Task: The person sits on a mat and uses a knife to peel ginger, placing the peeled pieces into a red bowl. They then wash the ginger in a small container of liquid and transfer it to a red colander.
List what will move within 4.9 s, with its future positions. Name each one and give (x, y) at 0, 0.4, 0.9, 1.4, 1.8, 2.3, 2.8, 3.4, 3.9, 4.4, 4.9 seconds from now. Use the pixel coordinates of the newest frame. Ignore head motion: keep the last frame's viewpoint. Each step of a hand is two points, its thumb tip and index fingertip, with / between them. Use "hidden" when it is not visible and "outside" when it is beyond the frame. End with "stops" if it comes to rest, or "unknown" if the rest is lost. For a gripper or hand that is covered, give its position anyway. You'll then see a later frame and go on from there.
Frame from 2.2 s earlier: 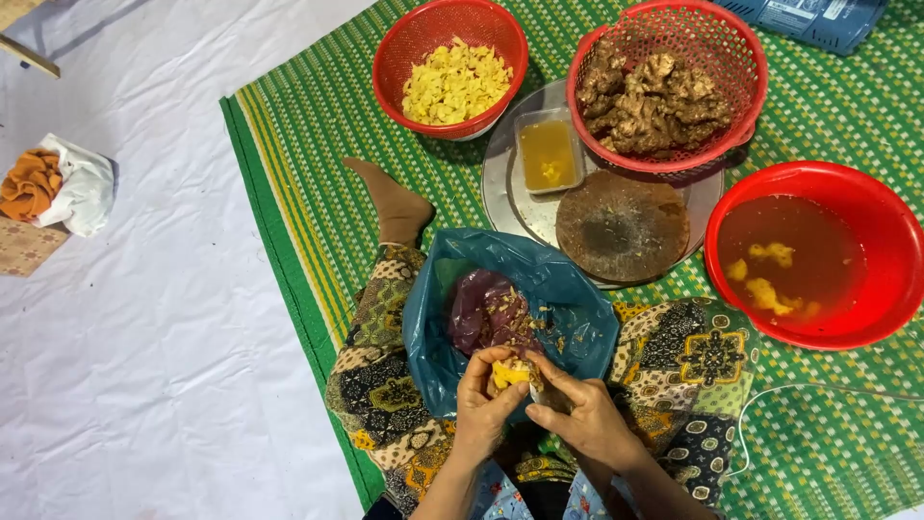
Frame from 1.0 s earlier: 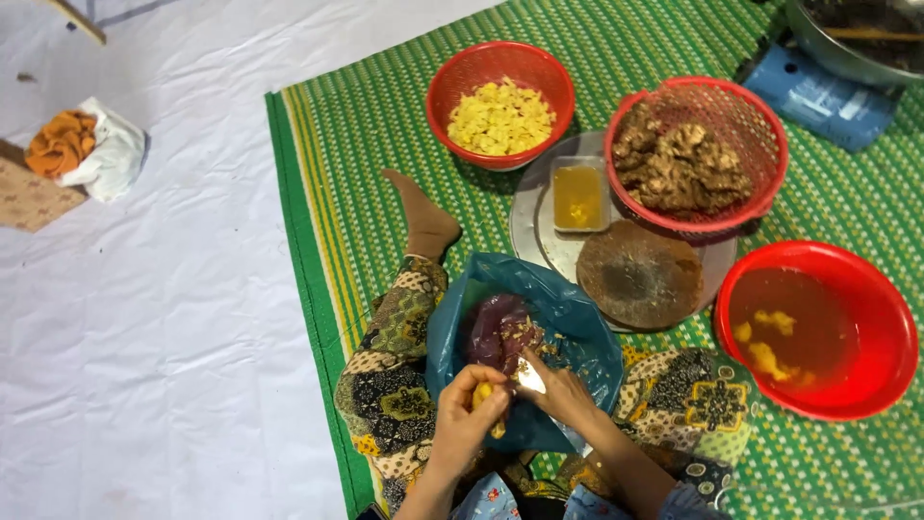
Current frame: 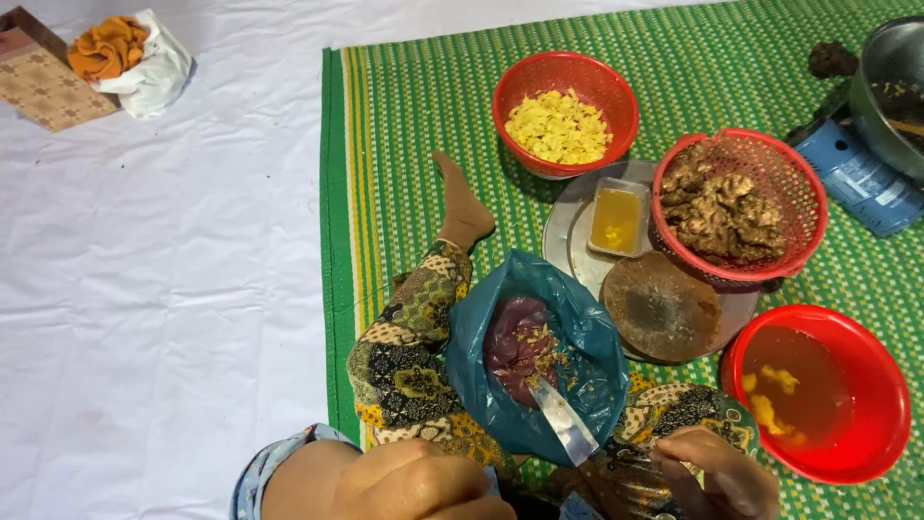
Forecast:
peeled yellow ginger piece: hidden hidden (429, 482) (441, 505) (468, 495) (478, 480) (483, 378) (521, 354) (540, 366) (557, 395) (556, 400)
broad-bladed knife: (567, 426) (567, 426) (567, 426) (567, 426) (569, 425) (582, 407) (566, 402) (570, 392) (688, 440) (722, 504) (700, 481)
left hand: (495, 511)/(516, 507) (490, 491)/(496, 488) (484, 476)/(490, 471) (481, 489)/(505, 491) (495, 476)/(497, 486) (466, 503)/(492, 491) (478, 338)/(490, 320) (527, 367)/(517, 332) (535, 359)/(543, 340) (552, 379)/(568, 367) (552, 385)/(570, 375)
right hand: (656, 470)/(662, 452) (612, 448)/(615, 438) (602, 442)/(600, 426) (589, 440)/(587, 425) (579, 439)/(573, 426) (563, 429)/(560, 412) (546, 424)/(554, 386) (539, 414)/(553, 361) (584, 471)/(569, 417) (558, 490)/(573, 401) (562, 488)/(563, 410)

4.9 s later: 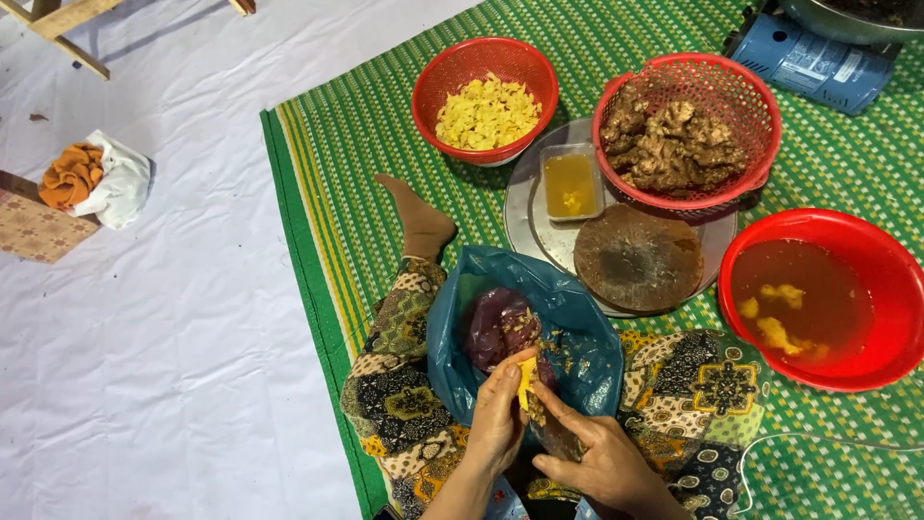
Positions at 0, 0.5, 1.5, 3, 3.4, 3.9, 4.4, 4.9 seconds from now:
broad-bladed knife: (553, 432) (545, 436) (547, 432) (560, 414) (545, 427) (554, 420) (545, 431) (543, 429)
left hand: (517, 367)/(536, 352) (518, 367)/(537, 351) (516, 370)/(534, 356) (533, 398)/(529, 366) (516, 382)/(519, 352) (522, 387)/(529, 359) (508, 368)/(531, 356) (510, 367)/(536, 363)
right hand: (545, 465)/(532, 388) (541, 475)/(531, 386) (550, 465)/(530, 395) (547, 441)/(544, 364) (537, 459)/(535, 367) (544, 447)/(538, 376) (533, 461)/(528, 373) (537, 458)/(526, 381)

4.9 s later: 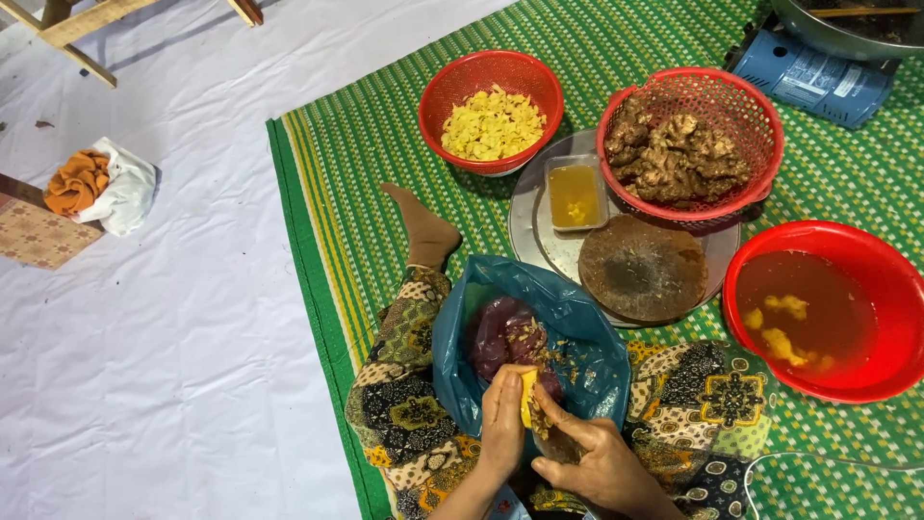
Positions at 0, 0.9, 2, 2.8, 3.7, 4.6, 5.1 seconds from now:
peeled yellow ginger piece: (528, 394) (537, 404) (534, 397) (525, 411) (512, 377) (528, 371) (530, 381)
broad-bladed knife: (553, 438) (564, 435) (572, 433) (567, 415) (566, 431) stops
left hand: (516, 377)/(542, 373) (526, 389)/(544, 381) (523, 373)/(549, 368) (511, 392)/(533, 376) (501, 380)/(498, 352) (525, 396)/(515, 355) (536, 413)/(529, 365)
right hand: (544, 469)/(532, 391) (552, 461)/(544, 395) (555, 466)/(546, 373) (563, 448)/(546, 379) (549, 464)/(546, 358) (548, 464)/(544, 361) (550, 464)/(542, 380)

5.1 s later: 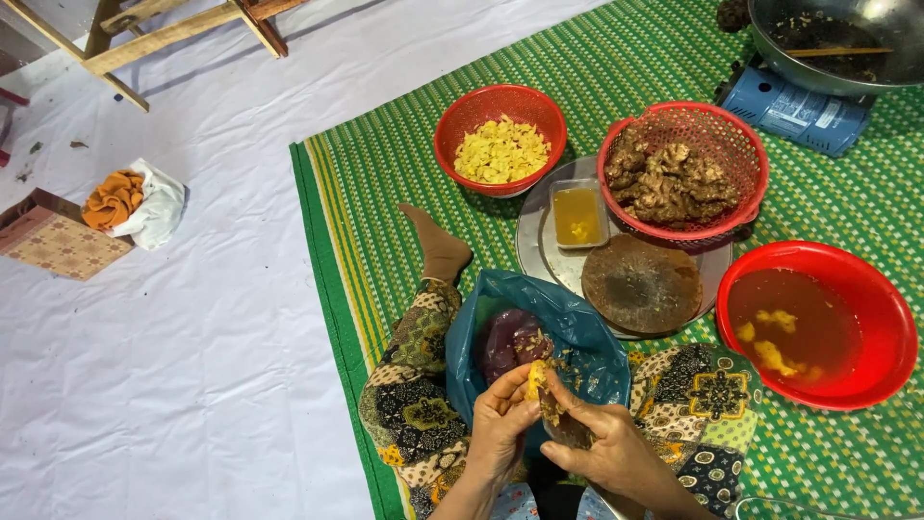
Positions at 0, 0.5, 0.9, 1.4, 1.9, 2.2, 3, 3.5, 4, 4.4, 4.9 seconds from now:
left hand: (541, 410)/(534, 367) (537, 405)/(534, 361) (544, 414)/(535, 365) (548, 419)/(535, 372) (546, 419)/(534, 372) (536, 408)/(532, 361) (538, 405)/(535, 365) (532, 390)/(528, 357) (525, 388)/(546, 358) (528, 398)/(539, 367) (523, 398)/(537, 362)
right hand: (554, 454)/(546, 379) (561, 455)/(553, 378) (555, 461)/(550, 376) (559, 453)/(548, 382) (572, 434)/(555, 375) (559, 452)/(547, 373) (552, 449)/(542, 383) (559, 450)/(551, 372) stops

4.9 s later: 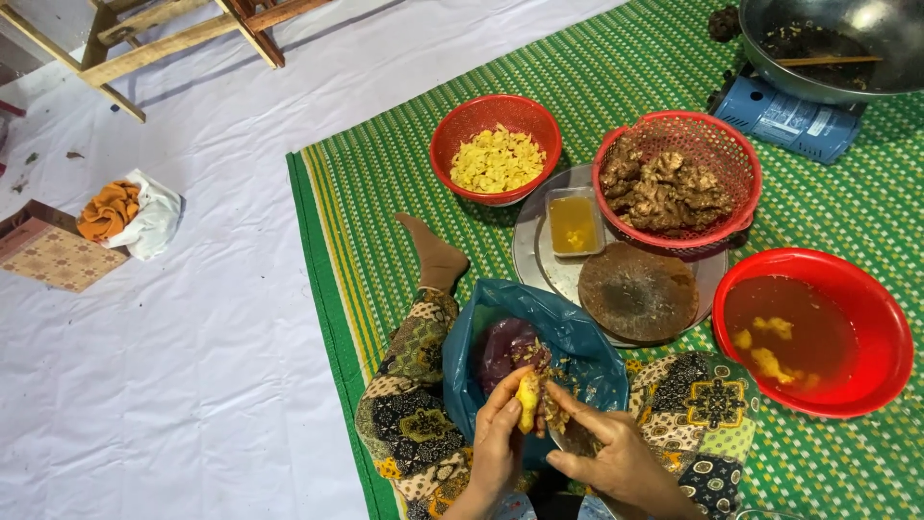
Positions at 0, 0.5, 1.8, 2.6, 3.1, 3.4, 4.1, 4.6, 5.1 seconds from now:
left hand: (520, 405)/(534, 369) (530, 410)/(536, 375) (523, 407)/(549, 379) (529, 406)/(540, 373) (540, 419)/(539, 382) (544, 420)/(540, 387) (546, 424)/(542, 385) (549, 432)/(544, 389) (529, 405)/(535, 373)

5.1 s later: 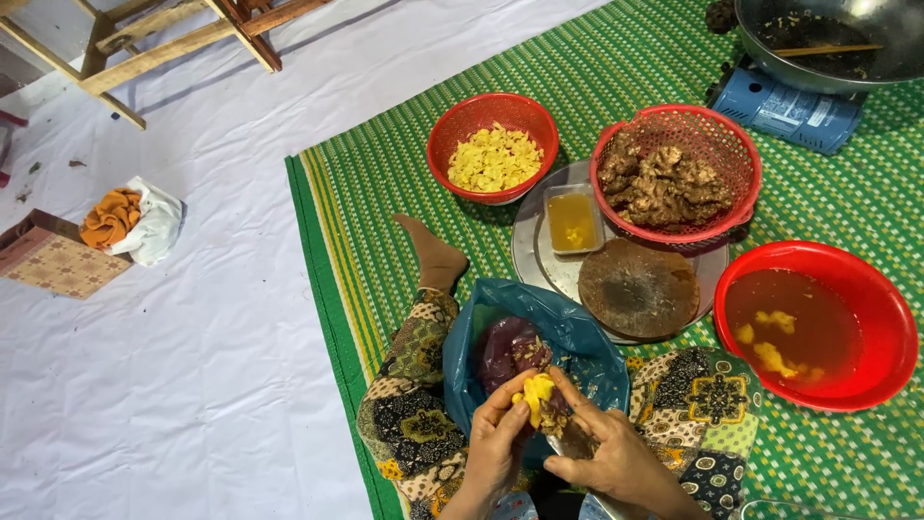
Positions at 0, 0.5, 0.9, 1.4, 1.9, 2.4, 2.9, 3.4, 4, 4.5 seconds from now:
peeled yellow ginger piece: (534, 396) (536, 399) (536, 395) (526, 390) (528, 393) (529, 399) (530, 393) (543, 409) (532, 388) (519, 379)
left hand: (528, 406)/(534, 373) (534, 413)/(537, 381) (540, 418)/(537, 380) (526, 398)/(530, 376) (521, 395)/(534, 379) (528, 406)/(536, 386) (532, 409)/(534, 379) (548, 427)/(543, 400) (529, 405)/(522, 364) (520, 394)/(515, 358)
right hand: (553, 463)/(554, 370) (558, 461)/(550, 379) (554, 470)/(550, 380) (551, 474)/(547, 383) (549, 475)/(545, 384) (557, 456)/(546, 390) (552, 465)/(543, 377) (562, 447)/(545, 385) (561, 456)/(547, 380) (556, 458)/(544, 384)

